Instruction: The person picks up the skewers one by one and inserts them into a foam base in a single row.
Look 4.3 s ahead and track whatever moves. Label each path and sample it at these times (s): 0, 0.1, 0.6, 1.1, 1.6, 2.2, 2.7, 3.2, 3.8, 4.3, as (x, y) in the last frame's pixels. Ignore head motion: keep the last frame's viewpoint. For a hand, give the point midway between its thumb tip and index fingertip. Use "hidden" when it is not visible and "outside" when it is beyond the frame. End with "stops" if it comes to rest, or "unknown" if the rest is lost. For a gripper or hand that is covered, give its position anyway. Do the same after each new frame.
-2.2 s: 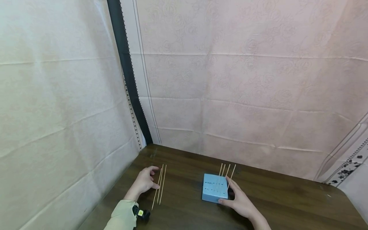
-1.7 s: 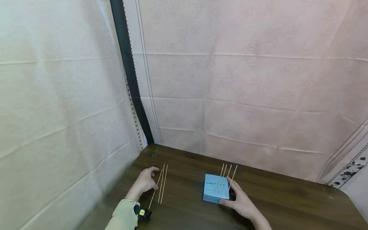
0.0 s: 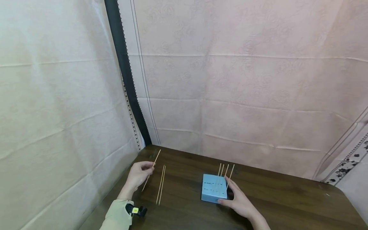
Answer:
thin wooden skewer: (151, 171) (152, 167) (156, 164) (164, 160) (173, 160) (187, 164) (198, 167) (208, 168) (210, 171) (211, 171)
left hand: (152, 167) (153, 165) (156, 158) (165, 161) (174, 164) (188, 168) (199, 171) (209, 172) (212, 172) (213, 174)

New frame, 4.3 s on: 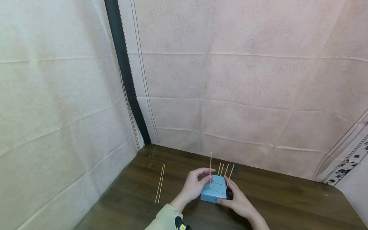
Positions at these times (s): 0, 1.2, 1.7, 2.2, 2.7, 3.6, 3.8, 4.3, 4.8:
left hand: (212, 174) (213, 182) (213, 183) (213, 182) (213, 182) (213, 183) (213, 183) (211, 181) (207, 177)

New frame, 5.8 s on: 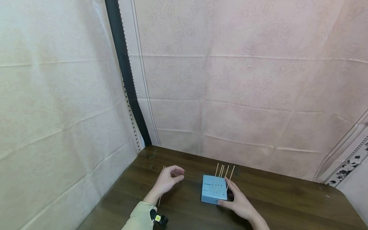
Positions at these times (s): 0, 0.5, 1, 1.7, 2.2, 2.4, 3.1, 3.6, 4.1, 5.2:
thin wooden skewer: (160, 185) (160, 185) (160, 185) (160, 186) (157, 187) (158, 187) (158, 186) (156, 179) (157, 174) (169, 168)
left hand: (183, 174) (170, 173) (161, 175) (161, 180) (159, 180) (158, 181) (157, 180) (155, 175) (156, 173) (169, 168)

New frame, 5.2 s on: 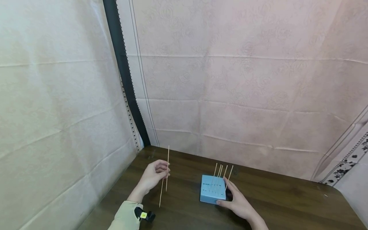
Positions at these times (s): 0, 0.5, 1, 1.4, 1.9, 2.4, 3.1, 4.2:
thin wooden skewer: (167, 168) (184, 172) (199, 174) (206, 170) (208, 172) (209, 174) stops
left hand: (168, 168) (184, 173) (199, 175) (207, 173) (208, 172) (208, 177) (208, 182) (208, 182)

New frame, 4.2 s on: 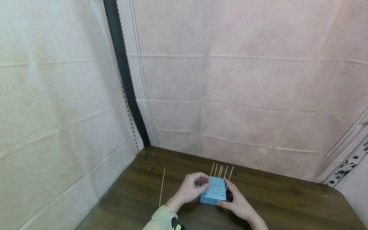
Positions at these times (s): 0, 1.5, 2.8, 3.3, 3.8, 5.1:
thin wooden skewer: (162, 187) (162, 187) (162, 187) (162, 188) (162, 187) (170, 177)
left hand: (209, 182) (205, 180) (163, 182) (162, 184) (161, 184) (170, 176)

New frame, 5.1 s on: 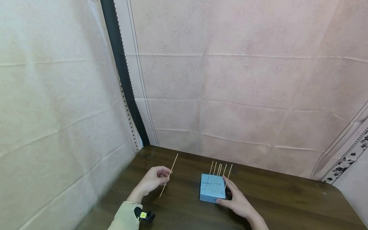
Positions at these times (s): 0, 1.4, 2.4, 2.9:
thin wooden skewer: (169, 176) (195, 166) (204, 171) (205, 175)
left hand: (169, 175) (195, 167) (204, 172) (205, 178)

